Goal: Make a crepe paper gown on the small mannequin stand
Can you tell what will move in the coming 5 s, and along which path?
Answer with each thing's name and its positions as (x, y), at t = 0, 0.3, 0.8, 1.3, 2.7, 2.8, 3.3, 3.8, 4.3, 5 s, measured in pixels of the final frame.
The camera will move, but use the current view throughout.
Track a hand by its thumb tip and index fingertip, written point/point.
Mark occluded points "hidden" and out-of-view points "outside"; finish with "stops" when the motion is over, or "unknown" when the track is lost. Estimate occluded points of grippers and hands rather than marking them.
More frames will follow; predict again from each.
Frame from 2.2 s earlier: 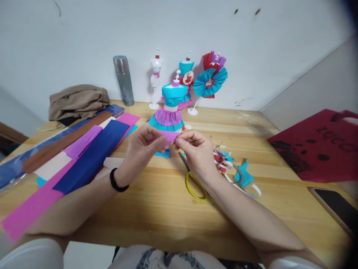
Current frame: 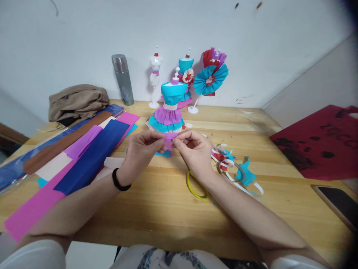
small purple crepe paper strip: (168, 140) (167, 142) (167, 138) (166, 138) (171, 147) (170, 148) (167, 147) (172, 139) (170, 146) (166, 153)
left hand: (167, 140)/(165, 139) (166, 139)/(166, 137) (163, 138)/(168, 136) (164, 136)/(166, 140) (176, 150)/(174, 145) (173, 145)/(170, 142) (160, 125)/(165, 140) (173, 148)/(168, 153) (171, 143)/(164, 148) (171, 144)/(166, 148)
right hand: (174, 139)/(176, 143) (173, 140)/(175, 139) (173, 138)/(169, 136) (171, 140)/(172, 138) (170, 143)/(174, 143) (167, 145)/(173, 146) (167, 142)/(171, 145) (184, 127)/(181, 126) (173, 141)/(173, 144) (172, 140)/(175, 144)

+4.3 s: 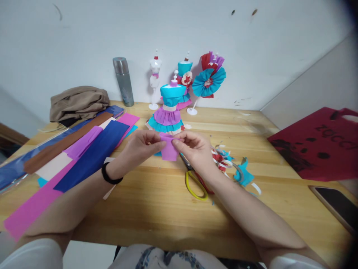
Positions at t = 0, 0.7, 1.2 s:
small purple crepe paper strip: (169, 146) (165, 153) (165, 145)

